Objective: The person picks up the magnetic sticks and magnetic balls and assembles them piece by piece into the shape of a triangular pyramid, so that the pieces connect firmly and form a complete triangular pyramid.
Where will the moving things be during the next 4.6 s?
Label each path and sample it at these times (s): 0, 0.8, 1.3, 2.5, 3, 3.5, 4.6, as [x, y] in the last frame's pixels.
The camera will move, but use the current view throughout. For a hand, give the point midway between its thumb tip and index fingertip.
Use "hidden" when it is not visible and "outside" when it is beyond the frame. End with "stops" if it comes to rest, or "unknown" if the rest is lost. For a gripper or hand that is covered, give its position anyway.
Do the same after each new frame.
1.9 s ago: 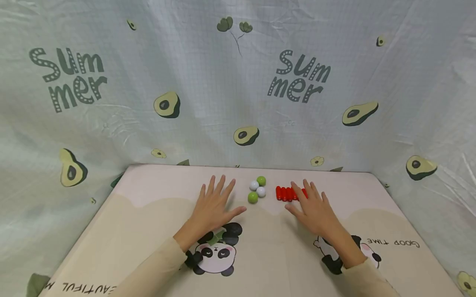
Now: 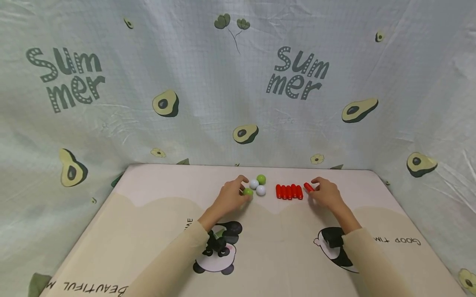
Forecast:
green magnetic ball: [248, 192] [237, 200] [236, 212] [237, 222] [238, 224] stops
red magnetic stick: [309, 188] [288, 196] [266, 212] [255, 226] [255, 226] [253, 228] [251, 228]
left hand: [247, 189] [235, 200] [233, 210] [235, 220] [237, 223] stops
right hand: [308, 188] [285, 197] [265, 214] [253, 227] [251, 228] stops

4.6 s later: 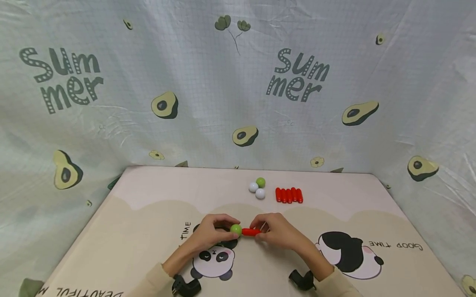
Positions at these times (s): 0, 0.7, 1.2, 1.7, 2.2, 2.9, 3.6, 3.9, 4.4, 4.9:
white magnetic ball: [260, 194] [260, 194] [259, 193] [260, 194] [259, 195] [266, 217] [265, 231] stops
right hand: [249, 233] [258, 206] [257, 191] [256, 193] [254, 194] [261, 218] [261, 233] [260, 235] [259, 235] [264, 229]

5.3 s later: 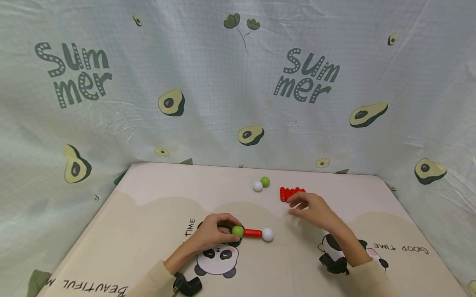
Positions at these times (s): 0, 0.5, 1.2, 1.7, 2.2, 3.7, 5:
red magnetic stick: [303, 191] [303, 191] [305, 196] [308, 197] [299, 197] [264, 219] [263, 220]
right hand: [286, 207] [302, 191] [301, 194] [305, 192] [294, 192] [259, 213] [258, 215]

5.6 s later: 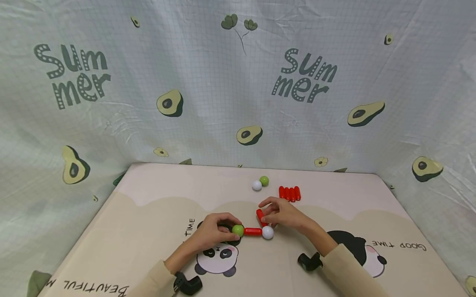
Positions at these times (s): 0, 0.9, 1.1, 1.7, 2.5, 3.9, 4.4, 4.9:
green magnetic ball: [264, 181] [264, 181] [264, 181] [264, 181] [264, 180] [253, 210] stops
right hand: [258, 213] [259, 199] [261, 186] [258, 181] [258, 181] [248, 210] stops

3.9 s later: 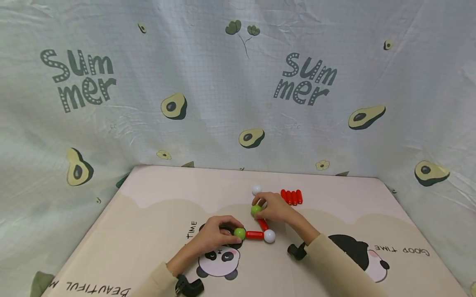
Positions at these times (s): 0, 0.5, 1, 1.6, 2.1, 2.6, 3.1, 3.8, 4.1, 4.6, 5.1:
red magnetic stick: [299, 196] [299, 196] [299, 196] [299, 196] [299, 196] [299, 196] [300, 196] [304, 196] [304, 190] [286, 194] [266, 206]
right hand: [250, 211] [251, 210] [251, 210] [258, 201] [284, 187] [296, 190] [297, 194] [299, 190] [298, 185] [281, 190] [262, 201]

